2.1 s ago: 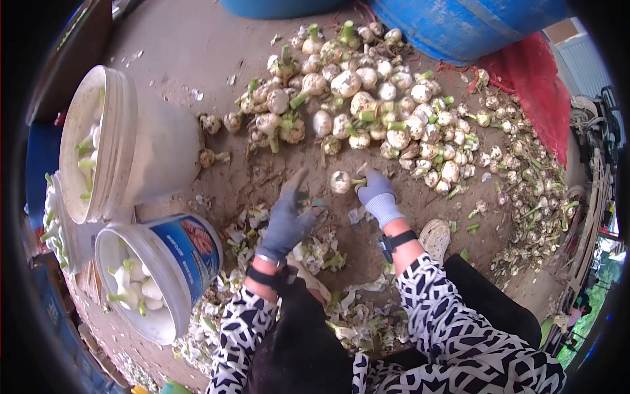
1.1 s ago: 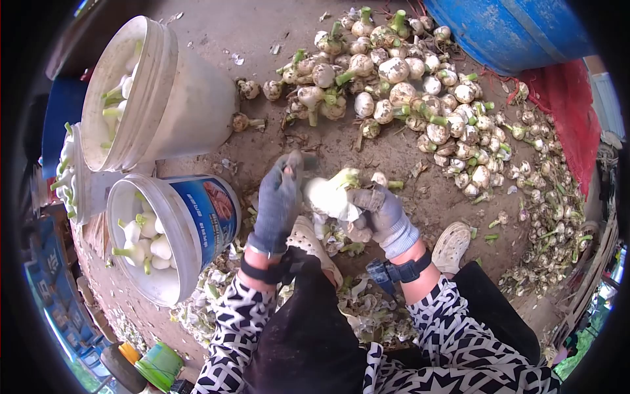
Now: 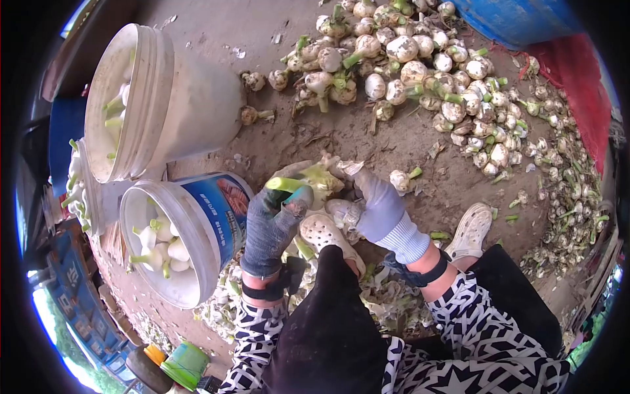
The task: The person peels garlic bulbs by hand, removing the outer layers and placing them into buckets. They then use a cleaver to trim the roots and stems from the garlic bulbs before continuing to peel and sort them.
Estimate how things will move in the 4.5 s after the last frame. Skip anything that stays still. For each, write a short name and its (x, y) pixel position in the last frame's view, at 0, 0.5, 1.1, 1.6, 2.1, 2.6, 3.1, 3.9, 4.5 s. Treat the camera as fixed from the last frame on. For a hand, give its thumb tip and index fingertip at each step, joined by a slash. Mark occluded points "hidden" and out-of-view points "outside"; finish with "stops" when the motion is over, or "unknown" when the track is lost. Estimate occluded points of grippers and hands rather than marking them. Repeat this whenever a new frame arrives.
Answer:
garlic bulb with green stem: (313, 185) (316, 200) (306, 197) (273, 222) (283, 246) (289, 244) (281, 259) (292, 227) (288, 229)
left hand: (304, 196)/(303, 168) (304, 201)/(299, 178) (275, 206)/(292, 174) (222, 226)/(252, 227) (238, 248)/(266, 265) (227, 244)/(276, 258) (228, 244)/(270, 282) (265, 217)/(297, 195) (236, 212)/(299, 193)
right hand: (329, 204)/(338, 169) (331, 206)/(327, 202) (333, 194)/(342, 170) (324, 237)/(333, 222) (309, 234)/(304, 242) (304, 273)/(313, 254) (316, 249)/(327, 265) (301, 255)/(309, 228) (317, 223)/(318, 243)

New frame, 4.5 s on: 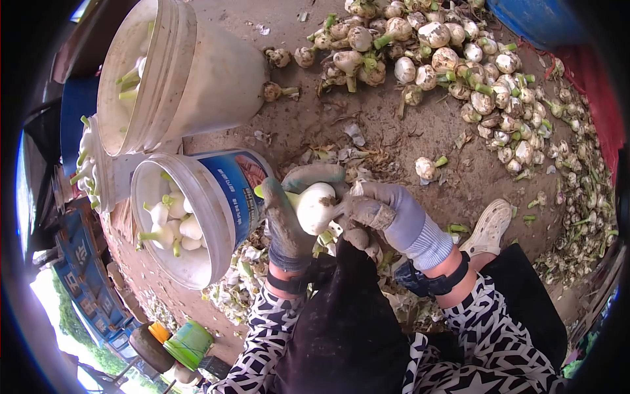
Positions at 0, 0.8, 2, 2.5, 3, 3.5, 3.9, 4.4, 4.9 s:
garlic bulb with green stem: (316, 208) (299, 212) hidden hidden hidden hidden hidden hidden hidden
garlic bulb with green stem: (425, 167) (425, 167) (402, 165) (404, 159) (386, 154) (371, 167) (361, 194) (336, 167) (332, 144)
left hand: (261, 186)/(329, 170) (260, 190)/(309, 163) (402, 170)/(395, 152) (407, 177)/(404, 126) (398, 188)/(388, 129) (399, 170)/(385, 131) (363, 161)/(391, 143) (311, 122)/(367, 116) (312, 121)/(353, 100)
right hand: (349, 203)/(347, 225) (321, 205)/(324, 227) (405, 177)/(417, 153) (413, 146)/(413, 143) (425, 153)/(416, 143) (401, 168)/(369, 166) (479, 165)/(422, 156) (387, 167)/(381, 146) (371, 193)/(375, 183)

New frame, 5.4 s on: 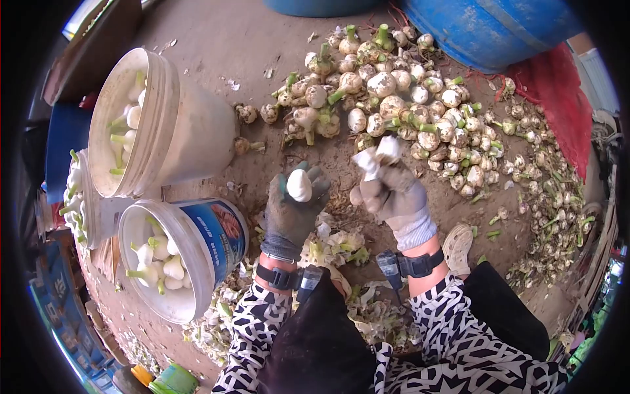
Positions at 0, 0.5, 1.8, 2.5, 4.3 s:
metal cleaver: hidden hidden outside hidden (548, 326)
left hand: (275, 172)/(302, 164) (244, 235)/(264, 181) unknown
right hand: (378, 171)/(363, 172) (422, 275)/(460, 203) (522, 387)/(531, 377) (478, 338)/(481, 336) (538, 333)/(525, 312)

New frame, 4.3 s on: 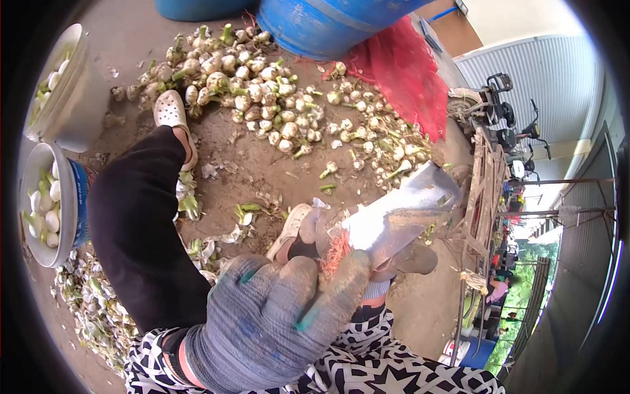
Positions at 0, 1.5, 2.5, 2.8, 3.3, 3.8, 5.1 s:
metal cleaver: (389, 217) (374, 209) (362, 199) (363, 196) (341, 195) (349, 202) (337, 193)
left hand: (318, 311)/(354, 265) (338, 301)/(345, 243) (314, 290)/(335, 235) (312, 284)/(335, 230) (304, 275)/(324, 229) (306, 279)/(323, 229) (302, 268)/(319, 219)
right hand: (387, 234)/(357, 218) (359, 247)/(343, 246) (367, 215)/(337, 219) (357, 215)/(331, 218) (341, 215)/(327, 219) (346, 212)/(325, 223) (334, 198)/(319, 208)

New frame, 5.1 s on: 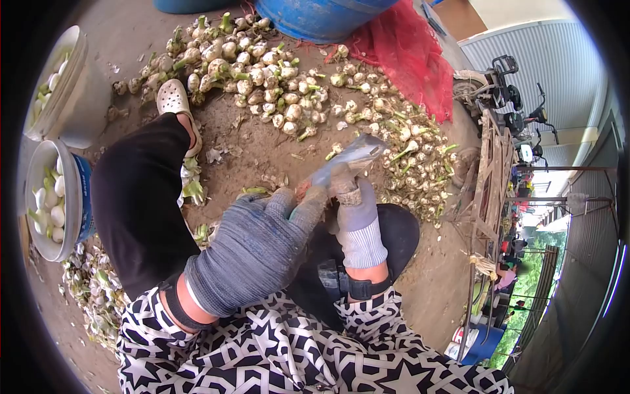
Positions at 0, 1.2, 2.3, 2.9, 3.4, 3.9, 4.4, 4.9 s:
metal cleaver: (340, 165) (316, 157) (358, 186) (303, 161) (291, 142) (279, 150) (295, 190) (356, 200)
left hand: (303, 240)/(319, 187) (280, 227)/(276, 178) (292, 292)/(308, 225) (289, 238)/(278, 181) (257, 217)/(249, 169) (246, 234)/(242, 172) (258, 293)/(242, 200) (279, 329)/(293, 264)
right hand: (336, 168)/(322, 180) (434, 206)/(396, 284) (348, 196)/(341, 192) (427, 214)/(342, 247) (451, 272)/(430, 299) (439, 254)/(416, 298) (437, 214)/(302, 255) (332, 217)/(336, 191)

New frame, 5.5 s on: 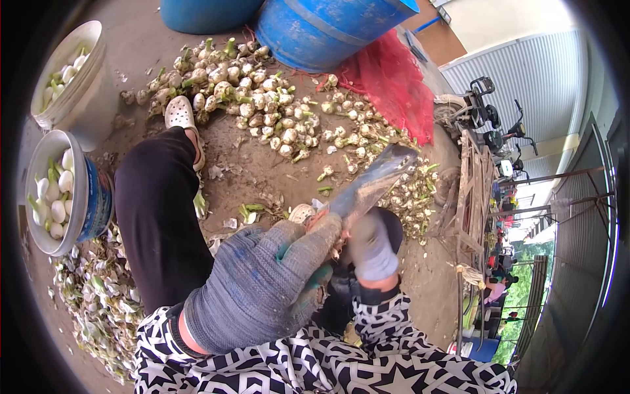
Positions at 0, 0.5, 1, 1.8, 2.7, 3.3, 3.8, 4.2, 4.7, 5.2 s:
metal cleaver: (364, 189) (353, 184) (398, 135) hidden hidden hidden hidden hidden hidden hidden
unpeeled garlic bulb: hidden hidden hidden hidden hidden hidden hidden hidden (283, 117) (260, 126)
left hand: (315, 287)/(335, 225) (312, 273)/(325, 215) (347, 271)/(349, 180) (274, 128)/(265, 121) (287, 167)/(289, 152) (290, 154)/(297, 152) (242, 146)/(245, 137) (260, 138)/(263, 130) (292, 121)/(275, 111) (268, 128)/(256, 122)
right hand: (351, 221)/(335, 205) (342, 204)/(324, 201) (379, 215)/(370, 213) (346, 215)/(356, 216) (332, 160)/(341, 162) (302, 115)/(304, 117) (309, 108)/(307, 106) (337, 136)/(338, 134) (328, 106)/(334, 108) (299, 100)/(299, 100)

